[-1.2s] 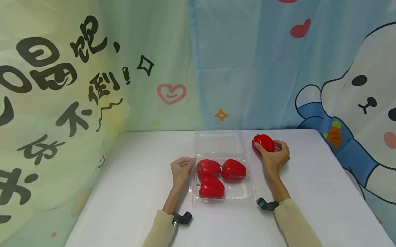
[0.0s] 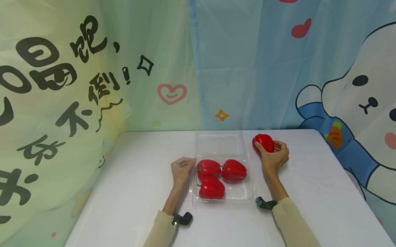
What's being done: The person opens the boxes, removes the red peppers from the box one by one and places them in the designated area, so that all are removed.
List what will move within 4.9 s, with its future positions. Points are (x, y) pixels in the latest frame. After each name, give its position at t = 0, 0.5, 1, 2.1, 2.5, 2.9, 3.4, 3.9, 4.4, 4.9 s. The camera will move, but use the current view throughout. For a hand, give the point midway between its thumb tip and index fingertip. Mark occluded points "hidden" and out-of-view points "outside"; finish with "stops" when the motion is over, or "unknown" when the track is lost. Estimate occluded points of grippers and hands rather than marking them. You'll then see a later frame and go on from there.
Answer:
right hand: (270, 141) (271, 141) (270, 142) (263, 138) (252, 148) (246, 155) (241, 160) (239, 164) (237, 167) (237, 168)

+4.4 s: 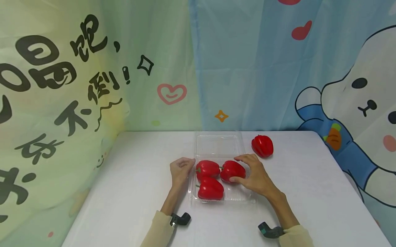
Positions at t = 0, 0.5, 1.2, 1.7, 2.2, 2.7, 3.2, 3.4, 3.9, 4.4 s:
red bell pepper: (233, 172) (233, 171) (233, 171) (233, 171) (234, 170) (234, 169) (235, 167) (236, 166) stops

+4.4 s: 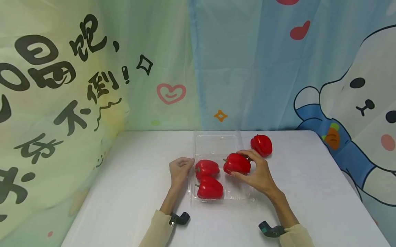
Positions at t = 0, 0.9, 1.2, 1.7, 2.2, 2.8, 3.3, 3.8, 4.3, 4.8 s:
red bell pepper: (237, 164) (241, 162) (243, 160) (248, 160) (252, 159) (257, 159) (260, 160) (263, 161) (265, 162) (268, 163)
right hand: (239, 162) (243, 160) (245, 159) (250, 157) (254, 156) (259, 155) (263, 156) (265, 157) (268, 157) (270, 158)

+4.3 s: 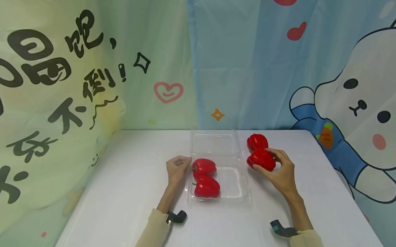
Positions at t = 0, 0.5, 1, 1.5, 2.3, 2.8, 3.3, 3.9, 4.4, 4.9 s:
red bell pepper: (262, 161) (264, 161) (265, 162) (269, 162) (278, 162) (280, 162) (283, 160) (283, 157) (283, 155) (283, 151)
right hand: (264, 156) (267, 157) (268, 157) (272, 157) (280, 158) (284, 157) (288, 156) (288, 152) (289, 150) (288, 147)

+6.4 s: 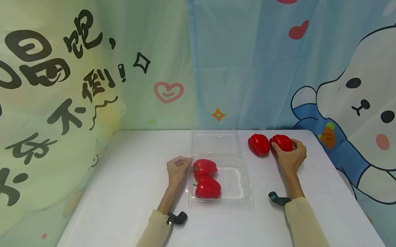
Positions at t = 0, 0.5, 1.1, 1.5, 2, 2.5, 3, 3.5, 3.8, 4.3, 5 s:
right hand: (287, 140) (286, 140) (286, 140) (287, 139) (289, 139) (292, 138) (293, 133) (283, 132) (276, 135) (265, 141) (244, 151)

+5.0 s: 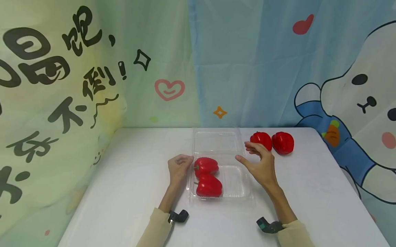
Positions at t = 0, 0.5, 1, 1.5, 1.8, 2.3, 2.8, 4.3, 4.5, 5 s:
right hand: (245, 149) (235, 156) (229, 161) (223, 166) (220, 170) (214, 176) (212, 180) (211, 183) stops

